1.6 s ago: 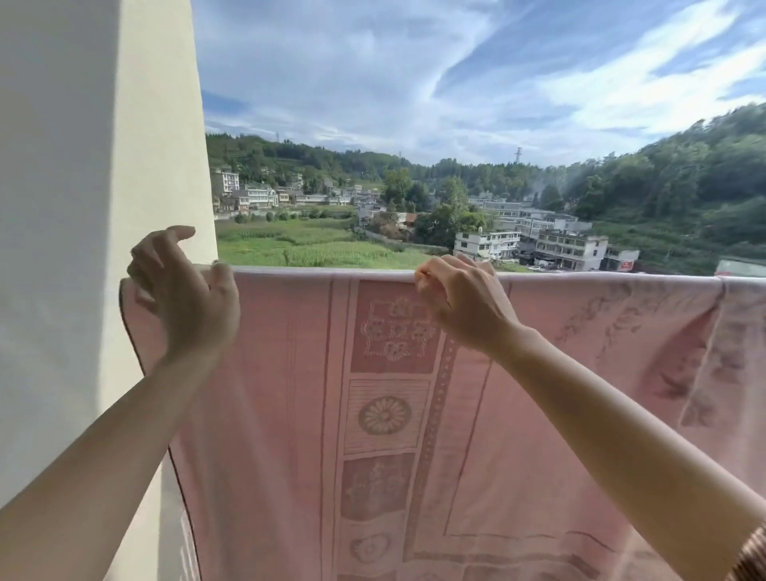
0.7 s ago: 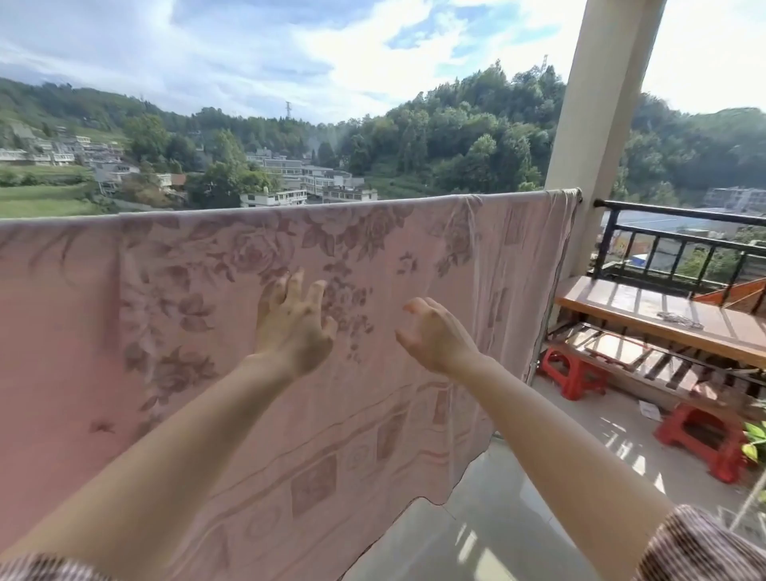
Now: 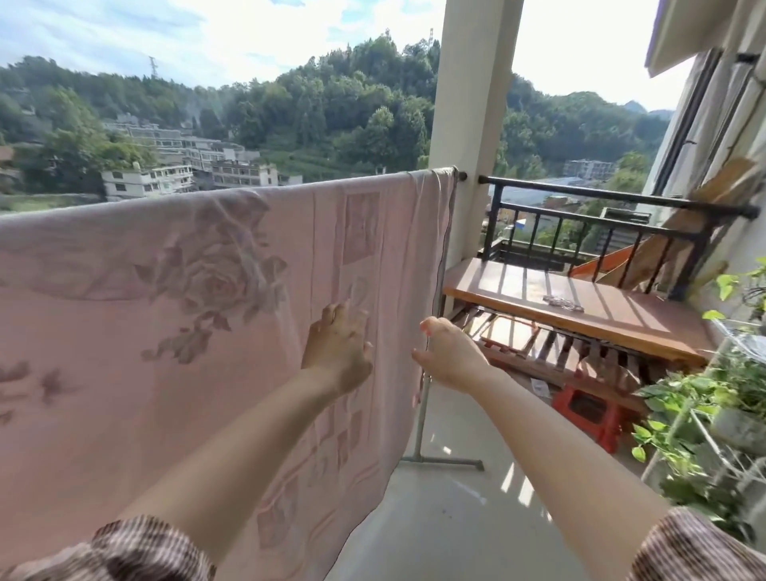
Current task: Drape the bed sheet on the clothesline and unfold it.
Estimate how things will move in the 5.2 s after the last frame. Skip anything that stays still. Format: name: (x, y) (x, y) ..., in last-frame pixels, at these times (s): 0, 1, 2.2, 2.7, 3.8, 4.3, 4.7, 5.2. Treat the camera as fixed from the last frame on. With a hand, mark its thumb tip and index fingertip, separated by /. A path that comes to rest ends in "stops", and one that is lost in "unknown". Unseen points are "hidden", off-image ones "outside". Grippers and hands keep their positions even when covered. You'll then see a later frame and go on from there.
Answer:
pink floral bed sheet: (191, 347) (191, 347) (443, 244) (456, 235) (477, 210) (482, 204) (481, 206) (463, 222)
left hand: (364, 339)/(364, 309) (456, 246)/(451, 228) (440, 250)/(438, 257) (454, 238)/(465, 244) (457, 184)/(460, 175) (469, 173)/(468, 177) (456, 186)/(464, 190) (450, 225)/(455, 229)
right hand: (414, 348)/(423, 326) (464, 243)/(459, 236) (440, 251)/(423, 259) (424, 243)/(426, 249) (446, 183)/(449, 184) (448, 168)/(451, 176) (448, 170)/(449, 173) (440, 233)/(443, 231)

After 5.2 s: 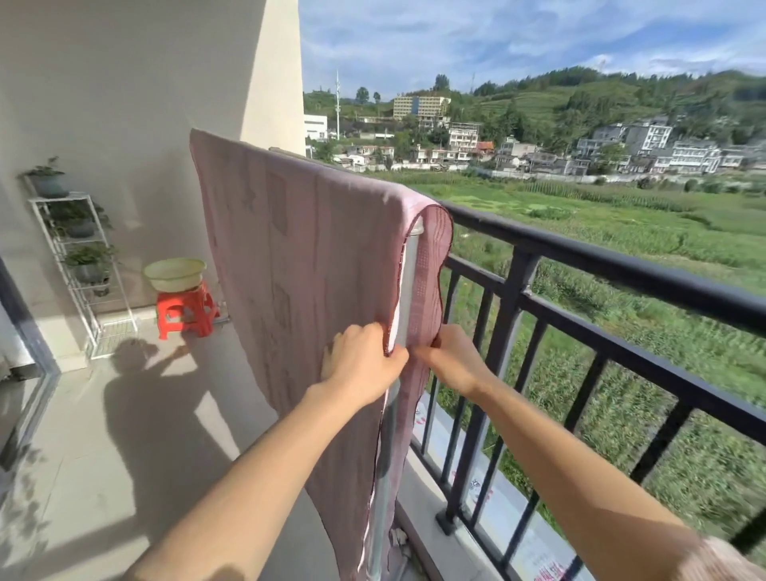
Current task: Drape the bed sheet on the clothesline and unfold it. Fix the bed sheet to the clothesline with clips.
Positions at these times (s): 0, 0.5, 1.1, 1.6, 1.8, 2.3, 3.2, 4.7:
pink floral bed sheet: (323, 300) (300, 297) (368, 530) (368, 530) (368, 530) (368, 530) (368, 530) (371, 298)
silver-grey clothes clip: hidden hidden hidden hidden hidden hidden outside (426, 444)
left hand: (400, 341)/(381, 351) (394, 379)/(367, 390) (396, 497)/(396, 504) outside unknown
right hand: (415, 354)/(424, 361) (418, 402)/(433, 408) (433, 543)/(438, 536) unknown

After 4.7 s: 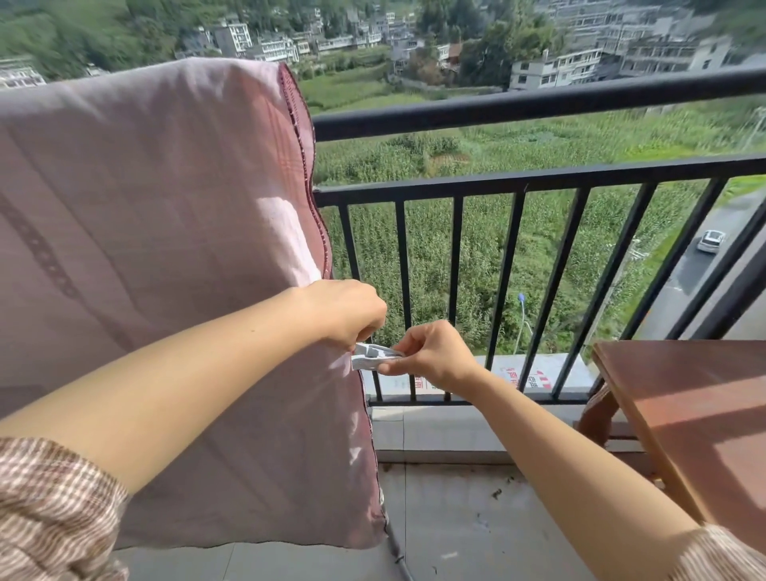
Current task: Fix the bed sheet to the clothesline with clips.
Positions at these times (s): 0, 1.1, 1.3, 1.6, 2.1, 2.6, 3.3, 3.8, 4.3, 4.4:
pink floral bed sheet: (168, 300) (426, 534) (426, 534) (426, 534) (426, 534) (426, 534) (254, 393) (278, 396) (294, 404) (299, 399)
silver-grey clothes clip: outside outside outside outside outside outside (442, 505) (442, 510) (399, 469) (395, 472)
left hand: (347, 332)/(358, 337) (580, 476)/(588, 471) outside outside outside outside/(606, 570) (380, 455)/(383, 441) (383, 455)/(386, 450) (373, 451)/(378, 452) (371, 448)/(377, 454)
right hand: (375, 372)/(392, 362) (640, 529)/(651, 531) outside outside outside outside (450, 514)/(458, 511) (439, 511)/(449, 514) (401, 480)/(412, 479) (397, 482)/(409, 480)

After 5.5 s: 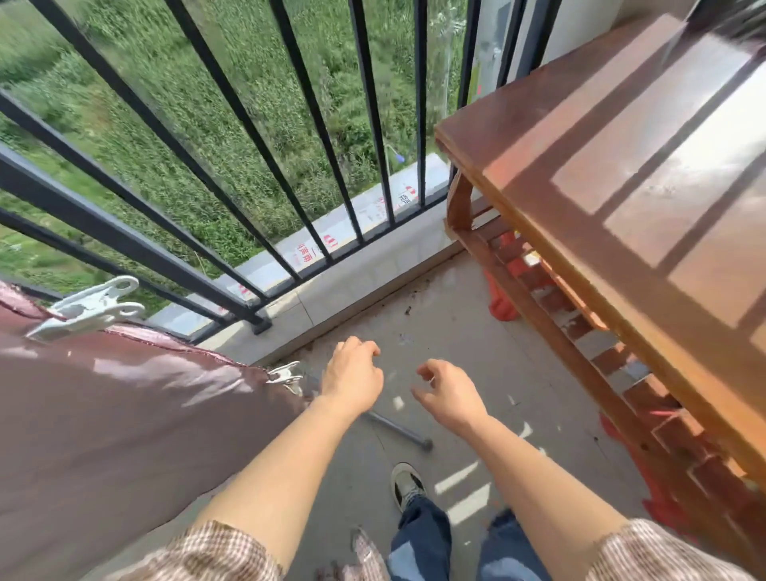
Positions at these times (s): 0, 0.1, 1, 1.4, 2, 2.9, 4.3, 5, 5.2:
silver-grey clothes clip: outside outside outside outside (473, 400) outside hidden hidden hidden
left hand: (370, 365)/(377, 349) (420, 374)/(426, 358) (751, 408)/(720, 341) (741, 409)/(720, 342) (428, 465)/(408, 412) outside unknown
right hand: (414, 388)/(420, 376) (472, 392)/(477, 380) outside outside (474, 412)/(493, 418) outside unknown

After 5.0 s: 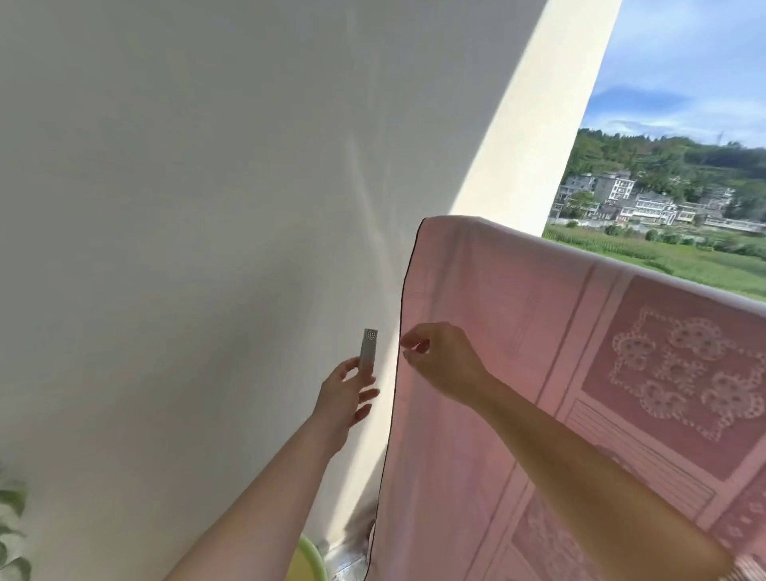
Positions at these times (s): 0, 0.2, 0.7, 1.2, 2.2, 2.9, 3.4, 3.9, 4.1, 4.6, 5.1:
pink floral bed sheet: (574, 407) (574, 407) (525, 379) (496, 377) (512, 392) hidden hidden hidden hidden hidden hidden
silver-grey clothes clip: (367, 353) (382, 332) (399, 347) (395, 344) (407, 362) stops
left hand: (373, 360)/(370, 359) (385, 333)/(388, 338) (402, 353)/(411, 360) (389, 356)/(394, 353) (402, 363)/(409, 350) (465, 433)/(480, 426) unknown
right hand: (408, 349)/(397, 342) (427, 334)/(413, 332) (411, 332)/(429, 328) (429, 316)/(415, 316) (419, 315)/(410, 330) (496, 445)/(499, 429) unknown

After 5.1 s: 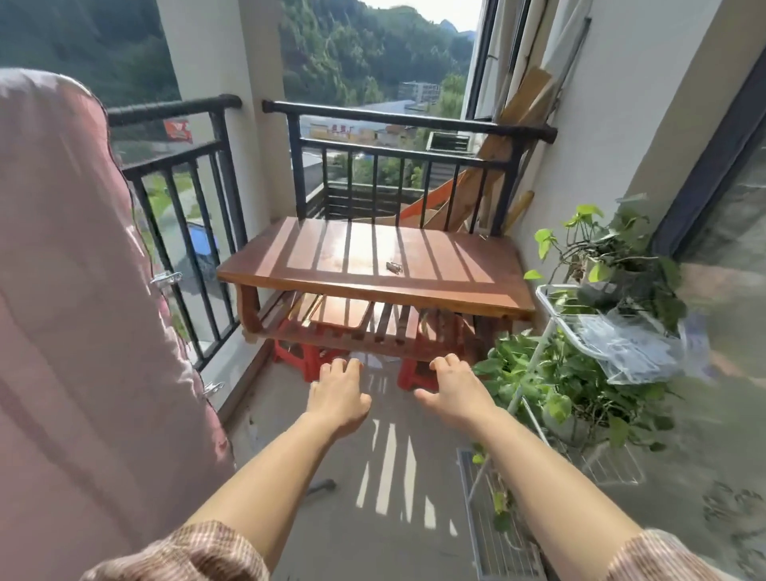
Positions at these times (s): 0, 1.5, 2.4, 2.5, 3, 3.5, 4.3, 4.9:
silver-grey clothes clip: (394, 267) (393, 263) (332, 289) (309, 303) (135, 474) outside hidden hidden
left hand: (360, 393)/(356, 367) (376, 283)/(359, 274) (317, 307)/(304, 306) (295, 326)/(279, 326) (117, 546)/(83, 559) unknown
right hand: (416, 388)/(434, 371) (391, 265)/(396, 265) (329, 288)/(341, 290) (309, 308)/(319, 301) (137, 470)/(164, 455) outside unknown

